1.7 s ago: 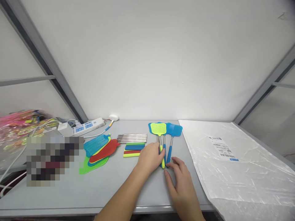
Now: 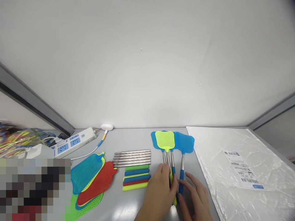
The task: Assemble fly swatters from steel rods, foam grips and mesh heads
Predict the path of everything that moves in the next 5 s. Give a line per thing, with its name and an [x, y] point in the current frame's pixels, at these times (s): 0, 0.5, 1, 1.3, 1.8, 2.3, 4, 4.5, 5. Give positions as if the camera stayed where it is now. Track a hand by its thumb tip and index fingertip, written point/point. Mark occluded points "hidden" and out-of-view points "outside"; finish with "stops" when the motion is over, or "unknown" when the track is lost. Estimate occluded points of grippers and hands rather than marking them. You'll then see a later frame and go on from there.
telescopic steel rod: [133, 151] [133, 151] [133, 151] [128, 153] [129, 150] [155, 200] outside outside [176, 220]
yellow foam grip: [135, 186] [135, 186] [140, 190] [141, 191] [138, 195] [132, 212] outside outside outside
blue mesh swatter head: [86, 172] [86, 172] [86, 172] [86, 172] [86, 172] [86, 172] [91, 177] [87, 185] [94, 211]
left hand: [173, 176]/[172, 177] [138, 189]/[141, 190] [134, 196]/[134, 195] [132, 194]/[133, 195] [129, 209]/[132, 199] outside/[127, 216] [95, 163]/[95, 157] [102, 162]/[99, 163] [112, 194]/[109, 194]
right hand: [181, 193]/[180, 181] [160, 175]/[156, 166] [130, 154]/[132, 154] [126, 155]/[128, 155] [125, 152]/[127, 153] outside/[151, 203] outside unknown

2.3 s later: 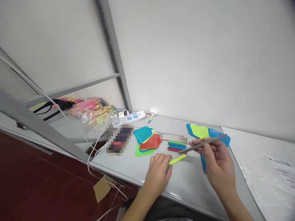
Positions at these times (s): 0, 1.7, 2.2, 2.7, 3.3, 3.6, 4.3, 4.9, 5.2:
telescopic steel rod: [203, 144] [209, 167] [211, 168] [213, 168] [201, 154] [214, 164] [215, 182] [216, 183] [216, 180]
yellow foam grip: [177, 160] [197, 173] [195, 172] [193, 170] [193, 166] [195, 170] [179, 177] [187, 187] [188, 186]
blue mesh swatter head: [143, 134] [146, 136] [146, 138] [155, 148] [146, 151] stops
left hand: [170, 165]/[174, 159] [150, 128]/[149, 125] [154, 128]/[152, 129] [164, 145]/[162, 144] [193, 171]/[196, 172] [194, 173]/[196, 174] [152, 149]/[178, 158] [158, 163]/[189, 175] [174, 162]/[192, 174]
right hand: [206, 144]/[203, 140] [206, 172]/[205, 167] unknown

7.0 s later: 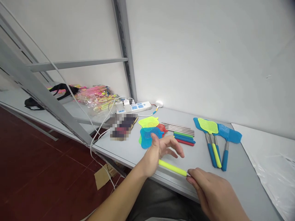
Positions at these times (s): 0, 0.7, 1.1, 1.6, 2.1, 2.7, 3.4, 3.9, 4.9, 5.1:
telescopic steel rod: [189, 175] [144, 130] [137, 130] [134, 131] [176, 134] [197, 148] [210, 155] [220, 161] [233, 176] [228, 171]
yellow foam grip: [173, 168] [141, 139] [138, 142] [135, 146] [182, 152] [222, 163] [238, 168] [246, 183] hidden hidden
yellow mesh swatter head: [149, 122] [149, 122] [149, 123] [158, 105] [231, 143] [260, 209] outside outside outside outside
left hand: [152, 131]/[181, 153] [143, 139]/[144, 147] [135, 134]/[138, 144] [134, 132]/[138, 142] [176, 136]/[183, 143] [203, 149]/[206, 148] [223, 157]/[216, 160] [240, 165]/[225, 167] [225, 179]/[230, 172] [218, 174]/[225, 166]
right hand: [191, 177]/[191, 182] [155, 112]/[157, 117] [150, 125]/[152, 117] [159, 104]/[160, 107] [234, 149]/[223, 140] [251, 174]/[235, 169] [265, 191]/[246, 188] [266, 203]/[270, 218] outside/[286, 184] outside/[286, 189]

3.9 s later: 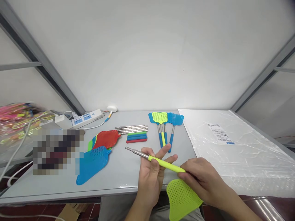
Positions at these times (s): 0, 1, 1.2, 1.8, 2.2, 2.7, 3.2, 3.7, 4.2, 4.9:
telescopic steel rod: [146, 156] [170, 160] [167, 157] [163, 158] [164, 163] [172, 172] [171, 175] [172, 172] [176, 176] [183, 167]
yellow foam grip: [167, 165] hidden hidden hidden hidden hidden hidden [117, 209] outside [49, 204]
yellow mesh swatter head: [183, 198] [200, 141] [201, 141] [197, 143] [197, 150] [205, 149] [203, 151] [212, 152] [272, 148] outside
left hand: [155, 155]/[154, 158] [163, 166]/[168, 157] [159, 164]/[165, 154] [154, 165]/[160, 155] [155, 169]/[160, 162] [166, 180]/[168, 169] [170, 182]/[172, 173] [162, 179]/[164, 184] [126, 204]/[131, 197] [107, 188]/[113, 181]
right hand: [180, 174]/[186, 183] [199, 142]/[197, 150] [198, 143]/[196, 154] [192, 146]/[193, 158] [185, 155]/[193, 172] [183, 157]/[193, 175] [175, 163]/[177, 171] [186, 156]/[195, 172] [223, 143]/[233, 165] [219, 139]/[228, 160]

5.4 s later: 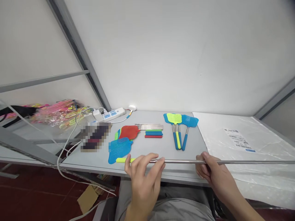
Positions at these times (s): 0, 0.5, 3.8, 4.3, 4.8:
telescopic steel rod: [219, 162] [205, 171] [196, 155] [211, 152] [247, 164]
yellow foam grip: [124, 160] [113, 168] [88, 155] [118, 151] [165, 164]
left hand: [157, 167]/[165, 165] [162, 165]/[171, 171] [156, 150]/[164, 152] [109, 149]/[116, 150] [152, 159]/[159, 162]
right hand: [203, 154]/[208, 174] [185, 162]/[195, 184] unknown

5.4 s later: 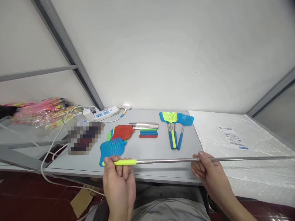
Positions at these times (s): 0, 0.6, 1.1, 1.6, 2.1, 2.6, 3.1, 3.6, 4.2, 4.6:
telescopic steel rod: [219, 159] [209, 158] [196, 152] [204, 160] [185, 162] [169, 152] [168, 154] [167, 158] [174, 152] [191, 143]
yellow foam grip: [121, 162] [120, 162] [110, 160] [133, 165] [129, 162] [118, 161] [115, 163] [142, 164] [150, 160] [185, 161]
yellow mesh swatter head: hidden [282, 152] [287, 143] [279, 152] [257, 161] [232, 143] [229, 144] [202, 152] [207, 144] [203, 117]
left hand: [110, 157]/[118, 161] [107, 159]/[119, 160] [94, 157]/[106, 158] [127, 160]/[137, 165] [119, 158]/[131, 161] [112, 157]/[120, 162] [108, 160]/[117, 164] [134, 155]/[147, 158] [149, 156]/[148, 154] [184, 164]/[182, 168]
right hand: [197, 154]/[202, 170] [202, 154]/[204, 174] [214, 147]/[213, 160] [197, 158]/[198, 174] [200, 158]/[196, 171] [211, 148]/[201, 151] [227, 146]/[212, 140] [193, 155]/[187, 152] [200, 148]/[197, 145] [188, 145]/[182, 141]

